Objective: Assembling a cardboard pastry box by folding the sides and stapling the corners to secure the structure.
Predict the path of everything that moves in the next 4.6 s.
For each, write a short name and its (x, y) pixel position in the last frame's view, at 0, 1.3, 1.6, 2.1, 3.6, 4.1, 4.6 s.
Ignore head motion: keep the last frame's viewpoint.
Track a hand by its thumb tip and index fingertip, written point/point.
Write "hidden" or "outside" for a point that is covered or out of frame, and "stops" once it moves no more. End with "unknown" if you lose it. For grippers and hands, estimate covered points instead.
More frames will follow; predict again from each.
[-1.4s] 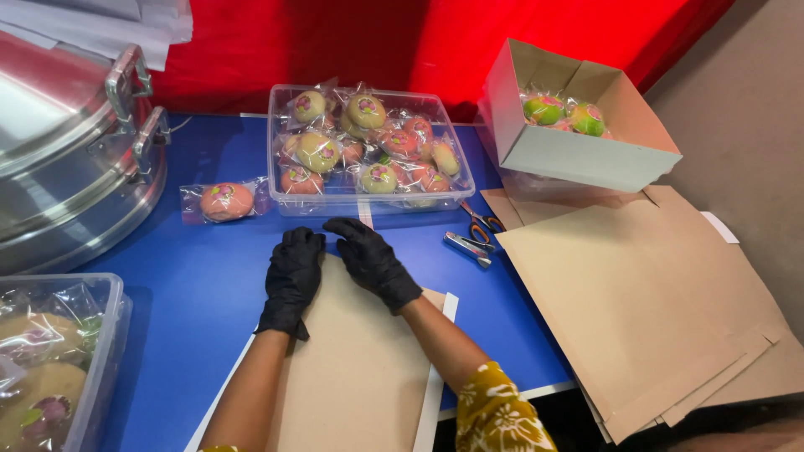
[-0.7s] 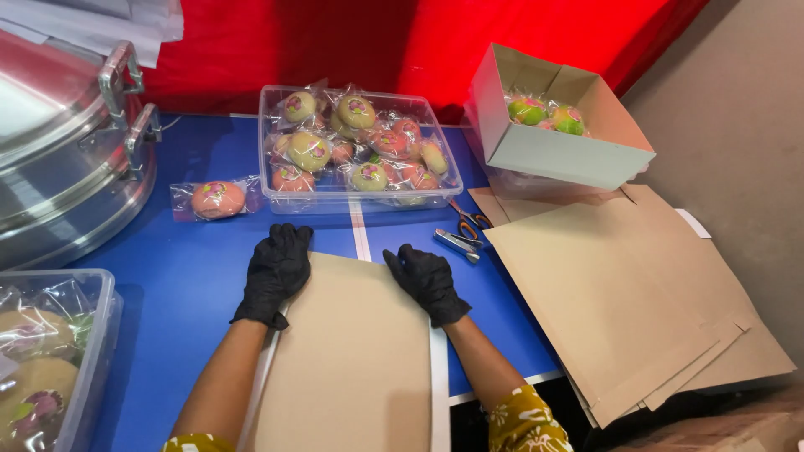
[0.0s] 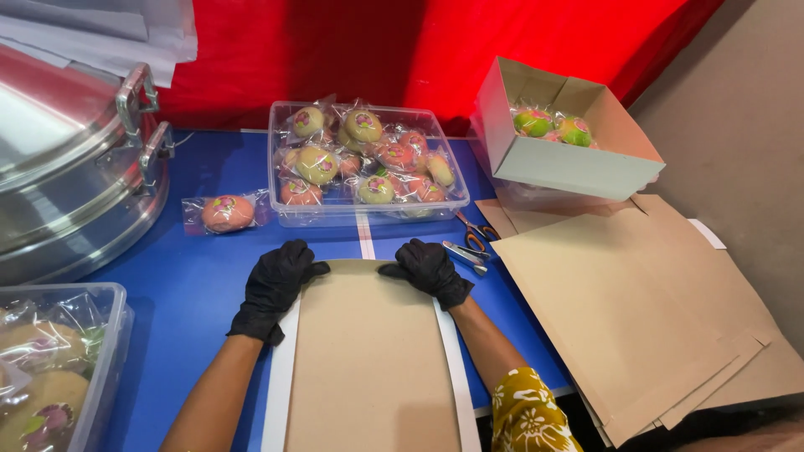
shallow cardboard box lid: (369, 368) (370, 370) (363, 368) (372, 363) (349, 359) stops
left hand: (323, 272)/(306, 263) (298, 278)/(299, 260) (296, 271)/(300, 258) (312, 268)/(314, 258) (294, 260)/(289, 259) (294, 259)/(291, 256) (298, 265)/(298, 253)
right hand: (382, 272)/(405, 264) (391, 277)/(413, 267) (386, 273)/(405, 262) (373, 272)/(387, 261) (357, 265)/(369, 257) (407, 241)/(416, 248) (409, 271)/(408, 258)

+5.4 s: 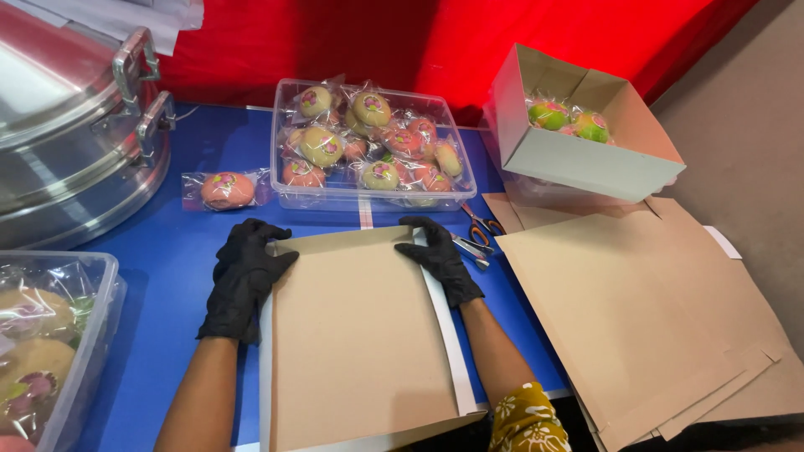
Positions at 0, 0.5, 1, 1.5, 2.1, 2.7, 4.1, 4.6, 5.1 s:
shallow cardboard box lid: (358, 336) (360, 324) (346, 329) (318, 360) (317, 363) (331, 366) (394, 355) stops
left hand: (292, 251)/(285, 234) (267, 243)/(267, 219) (259, 238)/(258, 220) (237, 265)/(243, 259) (348, 237)/(350, 227) (351, 243)/(354, 234) (318, 244)/(316, 240) (311, 240)/(310, 238) (290, 241)/(295, 224)
right hand: (395, 249)/(402, 217) (416, 234)/(425, 209) (422, 230)/(422, 204) (369, 253)/(359, 227) (361, 285)/(361, 251) (358, 262)/(353, 242) (323, 252)/(325, 243) (320, 249)/(322, 236) (312, 251)/(311, 237)

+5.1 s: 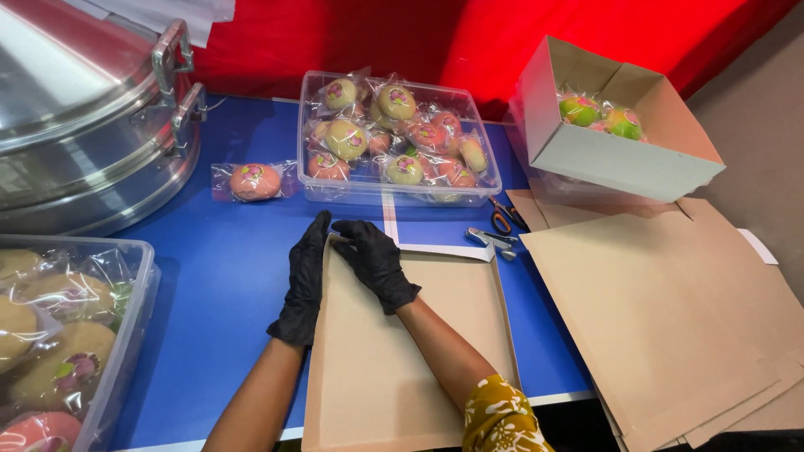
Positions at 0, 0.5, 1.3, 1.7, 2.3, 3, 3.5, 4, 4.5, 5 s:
shallow cardboard box lid: (412, 344) (429, 338) (437, 337) (428, 332) (440, 336) (412, 331) (409, 330) (406, 332) (417, 329) (418, 327)
left hand: (317, 230)/(322, 214) (339, 235)/(333, 210) (350, 274)/(334, 245) (319, 231)/(328, 218) (351, 231)/(347, 228) (336, 210)/(332, 210) (334, 215)/(330, 211) (333, 222)/(330, 218) stops
right hand: (338, 241)/(338, 227) (336, 247)/(342, 229) (336, 253)/(340, 238) (333, 245)/(336, 224) (357, 251)/(360, 240) (340, 226)/(340, 216) (340, 233)/(340, 225) (340, 231)/(338, 225) (495, 210)/(493, 194) (494, 222)/(503, 206)

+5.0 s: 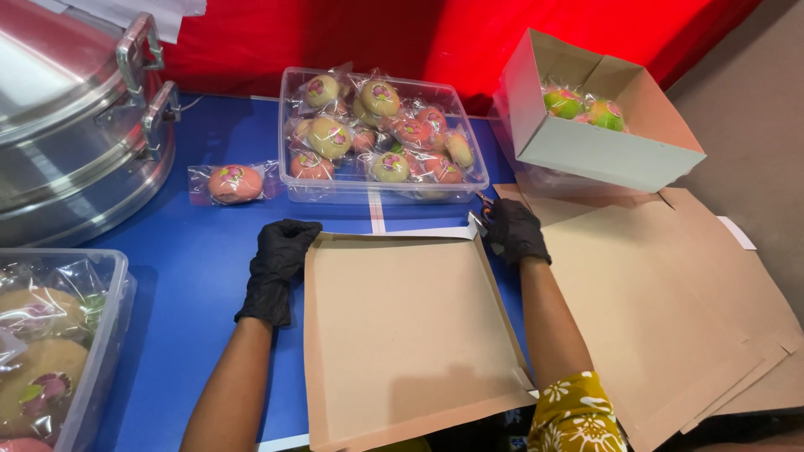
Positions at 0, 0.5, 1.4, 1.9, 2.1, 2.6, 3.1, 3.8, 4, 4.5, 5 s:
small metal stapler: (481, 229) (360, 210) (343, 227) (336, 224) (332, 223) stops
left hand: (318, 226)/(314, 225) (320, 227)/(316, 225) (319, 225)/(315, 223) (319, 223)/(317, 222) (319, 223)/(317, 221) (309, 219)/(304, 203) (336, 245)/(331, 212) (319, 228)/(321, 216) (322, 226)/(322, 214) (321, 231)/(318, 212) (334, 242)/(325, 212)
right hand: (482, 221)/(490, 205) (356, 221)/(359, 199) (336, 238)/(344, 216) (321, 236)/(328, 219) (315, 234)/(326, 216) (317, 231)/(324, 212) stops

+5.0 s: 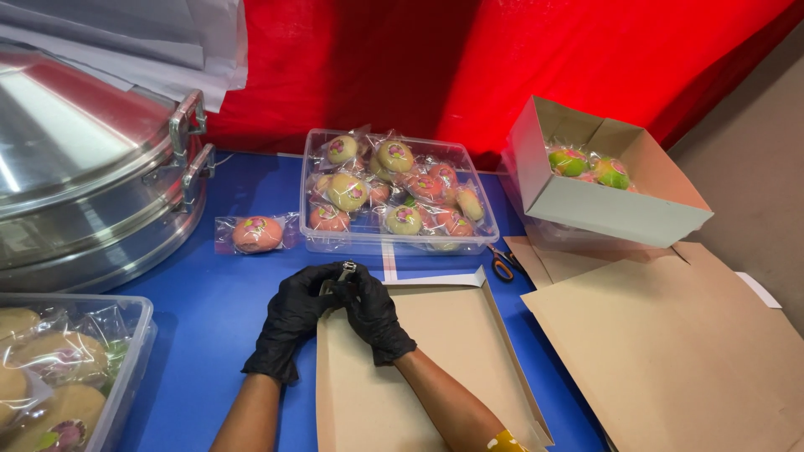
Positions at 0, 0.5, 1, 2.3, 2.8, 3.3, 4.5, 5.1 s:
shallow cardboard box lid: (421, 379) (421, 380) (421, 383) (396, 399) (397, 399) (392, 397) (395, 402) (394, 407)
small metal stapler: (343, 274) (343, 274) (342, 270) (430, 263) (421, 267) (400, 273) (408, 271) (401, 273)
left hand: (349, 294)/(341, 265) (347, 295)/(340, 267) (341, 290)/(338, 269) (380, 297)/(378, 277) (389, 274)/(385, 268) (379, 274)/(377, 272) (389, 274)/(388, 277) (394, 281)/(393, 285)
right hand: (337, 286)/(344, 267) (338, 287)/(344, 269) (340, 288)/(343, 268) (419, 282)/(428, 265) (419, 281)/(420, 262) (405, 279)/(394, 258) (405, 278)/(410, 263) (394, 283)/(401, 264)

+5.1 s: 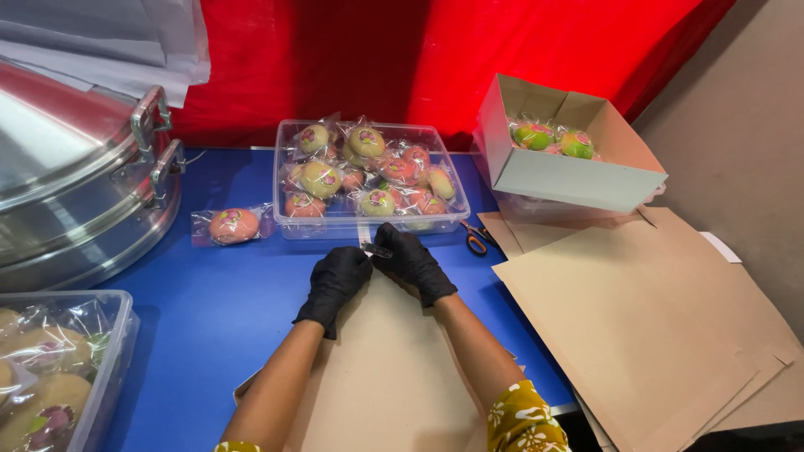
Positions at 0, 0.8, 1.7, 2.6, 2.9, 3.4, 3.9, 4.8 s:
shallow cardboard box lid: (377, 377) (254, 358) (324, 385) (321, 384) (321, 385) (323, 382) (313, 387) (368, 350)
small metal stapler: (377, 251) (401, 245) (389, 247) (385, 247) (384, 248) (384, 247) (384, 250) (434, 258)
left hand: (369, 259)/(369, 264) (372, 264)/(374, 253) (372, 266)/(366, 254) (374, 268)/(363, 234) (390, 281)/(364, 226) (390, 275)/(374, 243) (388, 275)/(383, 243) (263, 257)/(254, 258)
right hand: (371, 261)/(377, 242) (416, 222)/(400, 223) (375, 259)/(375, 237) (381, 257)/(376, 238) (379, 261)/(377, 246) (384, 261)/(378, 242) (378, 265)/(375, 249) (415, 274)/(428, 258)

